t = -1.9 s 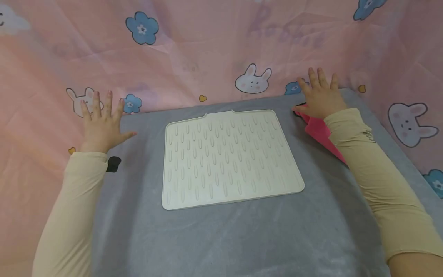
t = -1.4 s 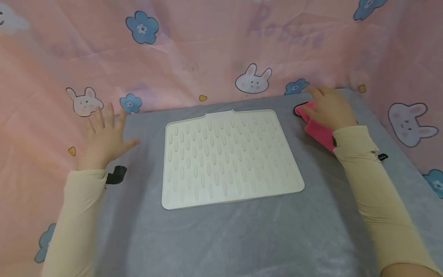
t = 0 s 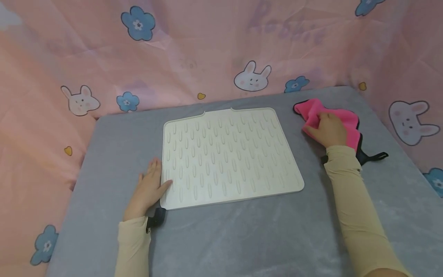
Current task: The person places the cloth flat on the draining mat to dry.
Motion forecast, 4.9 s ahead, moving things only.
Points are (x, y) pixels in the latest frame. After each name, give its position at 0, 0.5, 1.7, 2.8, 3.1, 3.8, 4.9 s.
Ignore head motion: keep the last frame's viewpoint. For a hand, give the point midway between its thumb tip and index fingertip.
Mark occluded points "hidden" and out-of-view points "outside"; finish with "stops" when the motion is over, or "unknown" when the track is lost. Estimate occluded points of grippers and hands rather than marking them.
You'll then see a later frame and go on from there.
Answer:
pink cloth with black trim: (331, 125) (326, 124) (275, 121) (238, 123) (225, 123) (215, 135) (229, 151)
right hand: (317, 124) (320, 120) (288, 112) (250, 110) (237, 110) (227, 121) (238, 154)

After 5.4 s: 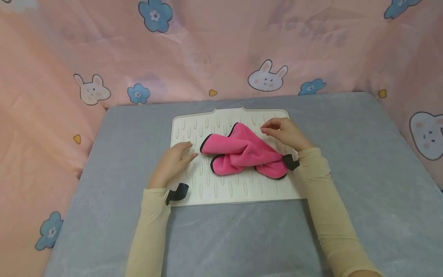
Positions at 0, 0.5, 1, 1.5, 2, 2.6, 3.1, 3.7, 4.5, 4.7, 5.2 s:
pink cloth with black trim: (242, 152) (244, 152) (241, 151) (240, 150) (236, 156) (236, 157) (235, 156) (236, 154) (237, 150) (237, 144) (238, 139)
left hand: (201, 149) (213, 151) (207, 148) (195, 141) (188, 145) (186, 163) (184, 151) (185, 151) (188, 142) (190, 132) (195, 121)
right hand: (267, 131) (274, 132) (264, 143) (278, 137) (273, 147) (277, 154) (278, 146) (278, 142) (277, 135) (277, 131) (280, 125)

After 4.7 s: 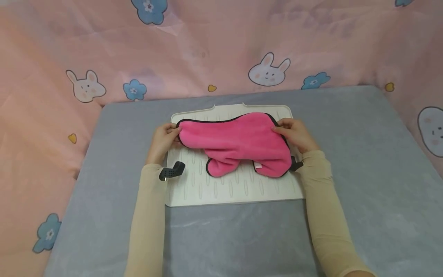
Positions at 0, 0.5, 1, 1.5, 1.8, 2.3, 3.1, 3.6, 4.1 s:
left hand: (189, 130) (193, 118) (199, 133) (203, 142) (196, 137) (201, 141) (202, 155) (195, 150) (195, 163)
right hand: (279, 129) (282, 122) (284, 135) (291, 148) (292, 152) (292, 150) (290, 163) (294, 155) (288, 161)

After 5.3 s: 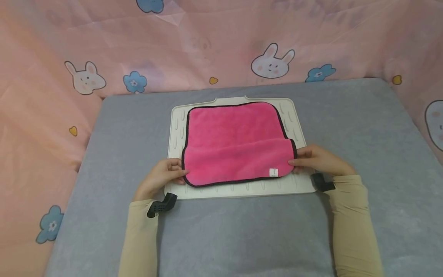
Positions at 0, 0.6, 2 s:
left hand: (193, 173) (195, 175) (198, 138)
right hand: (295, 165) (301, 170) (288, 137)

